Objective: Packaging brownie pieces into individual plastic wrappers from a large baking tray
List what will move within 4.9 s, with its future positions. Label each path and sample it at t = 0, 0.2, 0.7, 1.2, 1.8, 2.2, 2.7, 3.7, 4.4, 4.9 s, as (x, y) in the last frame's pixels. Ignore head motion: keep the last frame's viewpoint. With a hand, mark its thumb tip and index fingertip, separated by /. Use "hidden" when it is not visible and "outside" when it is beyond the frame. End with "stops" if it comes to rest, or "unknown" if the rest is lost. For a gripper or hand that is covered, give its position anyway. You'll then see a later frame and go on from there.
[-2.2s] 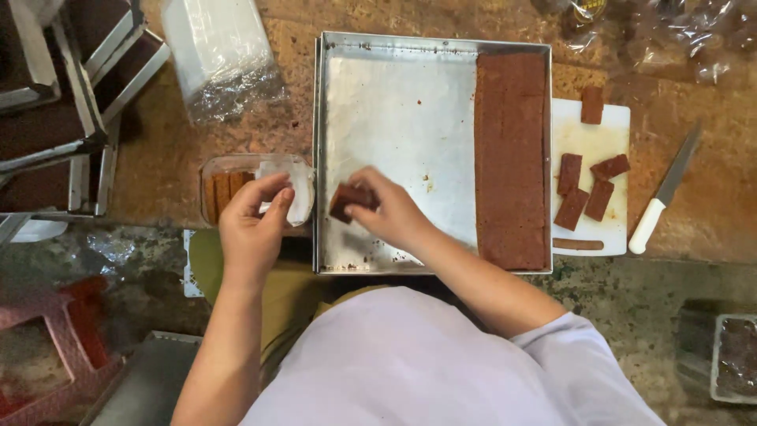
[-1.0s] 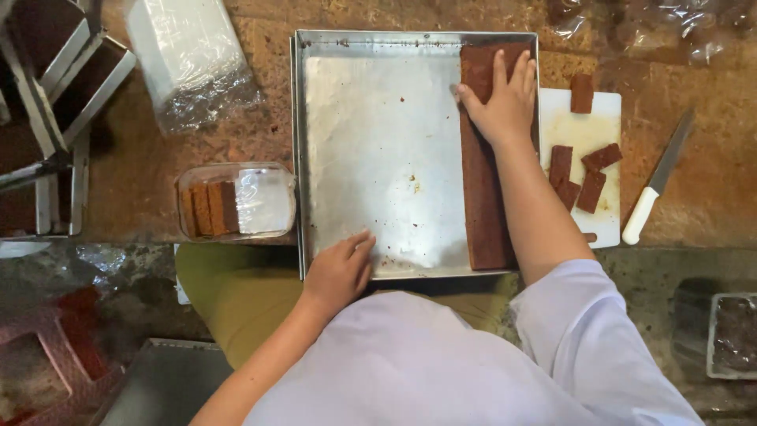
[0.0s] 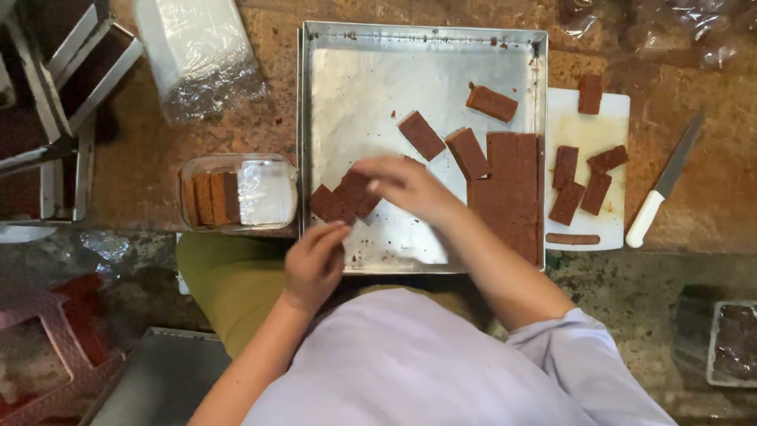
brownie piece: (467, 153) (458, 147) (412, 164) (389, 202) (360, 253) hidden hidden hidden hidden hidden
brownie piece: (421, 135) (421, 135) (421, 135) (421, 135) (421, 135) (412, 127) (344, 176) (397, 244) hidden hidden
brownie piece: (410, 166) (389, 189) (389, 189) (389, 189) (389, 189) (389, 189) (389, 189) (389, 189) (394, 194) (331, 218)
clear plastic wrapper: hidden (260, 183) (271, 187) (314, 213) (371, 246) hidden hidden hidden hidden hidden
clear plastic wrapper: hidden hidden hidden hidden hidden (266, 178) (329, 204) (392, 237) hidden hidden
clear plastic wrapper: hidden hidden hidden hidden hidden hidden hidden hidden (267, 181) (332, 208)
left hand: (339, 244)/(346, 228) (296, 211)/(295, 199) (288, 218)/(299, 195) (334, 212)/(339, 179) (342, 237)/(369, 223) (287, 212)/(282, 207) (321, 212)/(333, 176) (356, 233)/(375, 215) (285, 212)/(294, 197) (326, 221)/(340, 182)
right hand: (375, 183)/(364, 160) (459, 148)/(473, 128) (418, 169)/(451, 135) (343, 222)/(333, 206) (384, 218)/(365, 223) (414, 143)/(434, 116) (363, 188)/(375, 166) (376, 197)/(371, 176) (397, 200)/(409, 173) (355, 228)/(345, 223)

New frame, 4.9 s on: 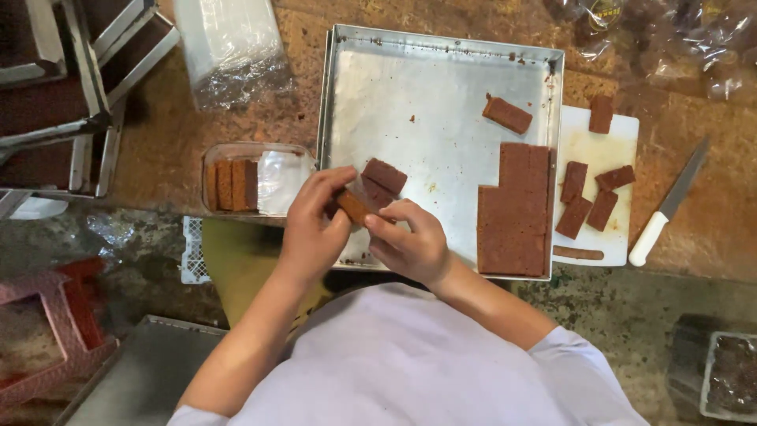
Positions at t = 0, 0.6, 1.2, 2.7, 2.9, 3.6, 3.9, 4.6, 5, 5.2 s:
brownie piece: (352, 207) (368, 175) hidden hidden hidden hidden hidden hidden hidden hidden
brownie piece: (376, 194) (376, 194) (376, 194) (376, 194) (376, 194) (368, 196) (380, 195) (400, 59) hidden hidden
brownie piece: (340, 201) (340, 201) (340, 201) (340, 201) (340, 201) (340, 201) (340, 201) (340, 201) (341, 211) (354, 188)
clear plastic wrapper: (349, 201) (371, 180) hidden hidden hidden hidden hidden hidden hidden hidden
clear plastic wrapper: hidden hidden (282, 174) (396, 174) hidden hidden hidden hidden hidden hidden
clear plastic wrapper: hidden hidden hidden hidden (285, 176) (343, 211) (374, 201) (400, 62) hidden hidden
left hand: (341, 214)/(359, 177) (374, 227)/(384, 197) (304, 202)/(300, 193) (334, 205)/(337, 189) (312, 207)/(304, 201) (339, 219)/(356, 178) (353, 211)/(365, 180) (300, 198)/(307, 184) (285, 193)/(285, 186) (276, 194)/(273, 182)
right hand: (369, 222)/(361, 216) (370, 188)/(381, 193) (469, 146)/(489, 99) (416, 179)/(403, 162) (405, 167)/(405, 152) (368, 215)/(398, 195) (374, 211)/(388, 190) (435, 150)/(446, 118) (343, 237)/(340, 190) (360, 199)/(372, 174)

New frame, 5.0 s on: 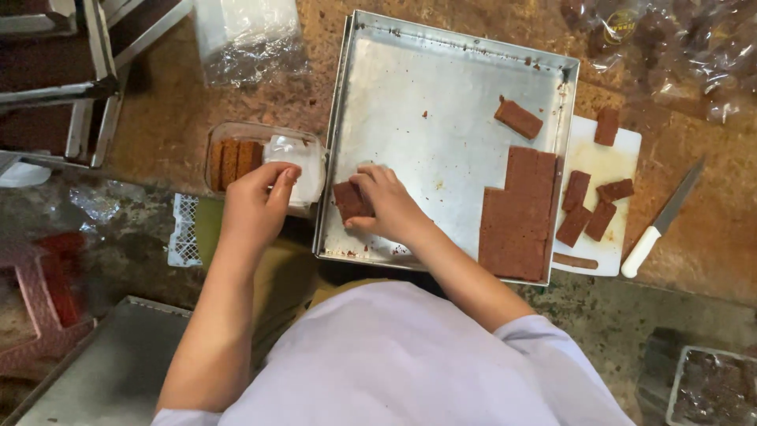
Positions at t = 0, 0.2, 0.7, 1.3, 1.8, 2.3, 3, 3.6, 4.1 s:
brownie piece: (351, 201) (370, 179) hidden hidden hidden hidden hidden hidden hidden
brownie piece: (518, 120) (518, 120) (518, 120) (518, 120) (471, 144) hidden hidden hidden hidden
brownie piece: hidden hidden hidden hidden hidden hidden hidden (536, 139) (401, 194)
clear plastic wrapper: hidden hidden hidden (289, 156) (296, 164) (382, 181) hidden hidden hidden
clear plastic wrapper: hidden hidden hidden hidden hidden hidden hidden (368, 205) (386, 198)
left hand: (296, 178)/(297, 171) (287, 178)/(286, 166) (353, 184)/(364, 151) (323, 185)/(328, 170) (302, 186)/(310, 176) (373, 189)/(389, 155) (343, 200)/(347, 187) (382, 206)/(382, 197) (381, 201)/(400, 173)
right hand: (349, 228)/(350, 180) (371, 190)/(386, 166) (363, 190)/(357, 187) (552, 138)/(597, 103) (476, 159)/(483, 144) (382, 198)/(376, 189) (558, 162)/(552, 132) (531, 155)/(551, 133) (405, 207)/(402, 205)

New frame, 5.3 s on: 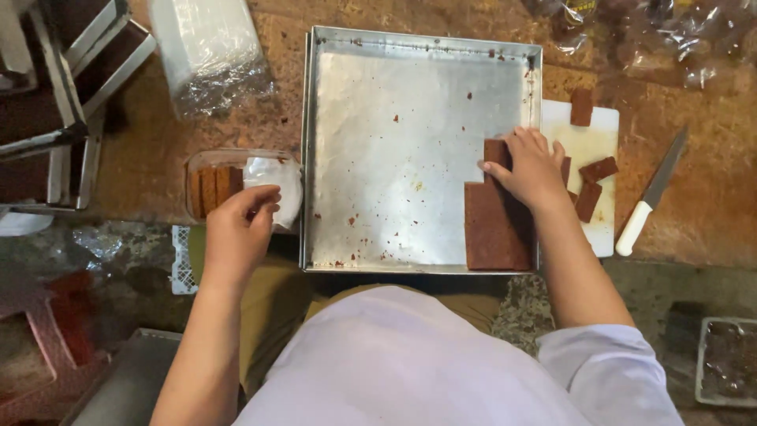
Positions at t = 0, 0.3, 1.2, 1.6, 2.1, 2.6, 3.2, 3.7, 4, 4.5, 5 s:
brownie piece: (497, 157) (479, 128) (330, 181) (366, 183) hidden hidden hidden hidden hidden hidden hidden
brownie piece: hidden hidden hidden hidden hidden hidden (480, 193) (472, 196) (409, 241) (400, 253) (400, 253)
brownie piece: hidden hidden hidden hidden hidden hidden (427, 230) (396, 211) (396, 211) (391, 193) (329, 200)
brownie piece: hidden hidden hidden hidden hidden hidden (409, 231) (376, 223) stops
brownie piece: hidden hidden hidden hidden hidden hidden (389, 232) (352, 233) stops
clear plastic wrapper: (270, 180) (269, 178) (340, 182) (381, 192) hidden hidden hidden hidden hidden hidden hidden
clear plastic wrapper: hidden hidden hidden hidden hidden hidden hidden (266, 177) (270, 178) (270, 179) (317, 203)
left hand: (276, 205)/(279, 194) (277, 199)/(281, 188) (363, 230)/(382, 195) (399, 263)/(429, 233) (360, 251)/(371, 223) (365, 251)/(369, 225) (365, 250)/(374, 231) (292, 202)/(289, 193) (288, 197)/(266, 184) (289, 202)/(286, 200) (313, 213)/(322, 177)
right hand: (482, 165)/(504, 139) (478, 145)/(496, 132) (368, 187)/(373, 184) (400, 172)/(399, 160) (529, 170)/(552, 136) (476, 239)/(520, 213) (412, 248)/(430, 214) (468, 189)/(485, 162) (408, 253)/(418, 217) (400, 211)/(403, 190) (342, 224)/(340, 215)

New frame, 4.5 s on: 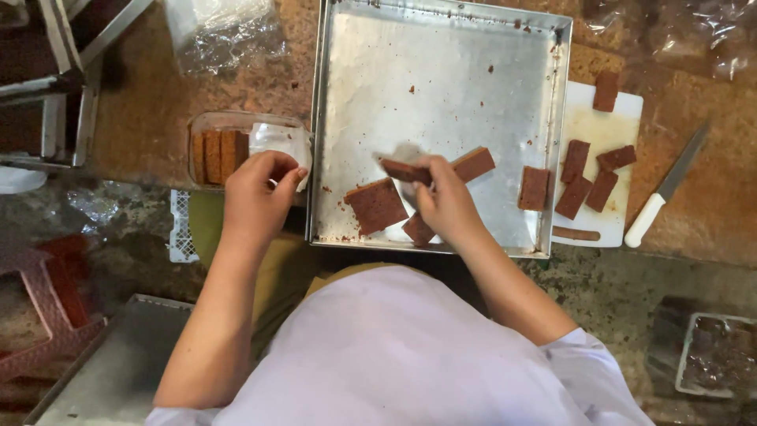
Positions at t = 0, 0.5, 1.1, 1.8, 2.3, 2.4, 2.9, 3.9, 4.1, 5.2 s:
brownie piece: (472, 164) (472, 164) (472, 164) (472, 164) (472, 164) (472, 164) (472, 164) (472, 164) (472, 164) (397, 163)
brownie piece: (406, 170) (346, 173) hidden hidden hidden hidden hidden hidden hidden hidden
brownie piece: (387, 202) (387, 202) (387, 202) (431, 139) (386, 158) (376, 163) hidden hidden hidden hidden
brownie piece: (364, 209) (364, 209) (364, 209) (364, 209) (364, 209) (364, 209) (364, 209) (367, 165) (377, 144) hidden
clear plastic wrapper: (282, 148) (334, 175) hidden hidden hidden hidden hidden hidden hidden hidden
clear plastic wrapper: hidden hidden (274, 142) (302, 151) (366, 165) (380, 168) hidden hidden hidden hidden
clear plastic wrapper: hidden hidden hidden hidden hidden hidden (274, 144) (362, 168) (385, 150) hidden
left hand: (301, 173)/(298, 171) (329, 186)/(341, 148) (311, 174)/(311, 161) (328, 189)/(342, 162) (375, 196)/(391, 160) (388, 204)/(405, 172) (306, 170)/(312, 159) (355, 174)/(369, 139) (387, 195)/(412, 166) (348, 195)/(364, 158)
right hand: (414, 190)/(419, 168) (359, 198)/(358, 189) (449, 140)/(469, 89) (434, 154)/(456, 125) (384, 194)/(377, 186) (399, 178)/(397, 172) (473, 124)/(486, 87) (373, 186)/(367, 173) (401, 160)/(413, 138) (404, 183)/(430, 149)

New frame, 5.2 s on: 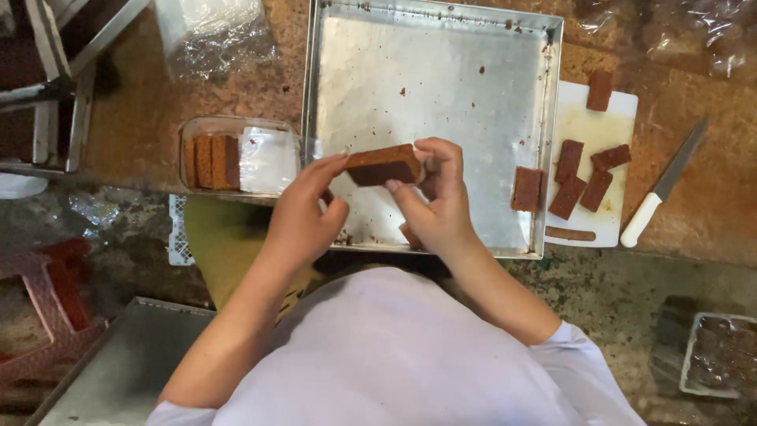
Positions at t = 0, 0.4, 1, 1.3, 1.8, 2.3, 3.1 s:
brownie piece: (384, 166) (347, 171) hidden hidden hidden hidden hidden
brownie piece: (410, 234) (410, 234) (410, 234) (410, 234) (410, 234) (410, 234) (411, 177)
brownie piece: (528, 189) (528, 189) (528, 189) (517, 201) (356, 176) (423, 198) hidden
clear plastic wrapper: (331, 163) (357, 174) hidden hidden hidden hidden hidden
clear plastic wrapper: hidden hidden (273, 155) (273, 154) (344, 185) (423, 203) hidden
left hand: (335, 198)/(351, 161) (362, 201)/(373, 169) (291, 185)/(292, 175) (286, 180)/(290, 173) (346, 192)/(357, 152) (394, 219)/(410, 204) (321, 192)/(333, 168)
right hand: (391, 186)/(416, 152) (373, 189)/(373, 179) (554, 170)/(561, 130) (511, 219)/(525, 191) (365, 190)/(376, 178) (433, 188)/(419, 171) (422, 197)/(449, 184)

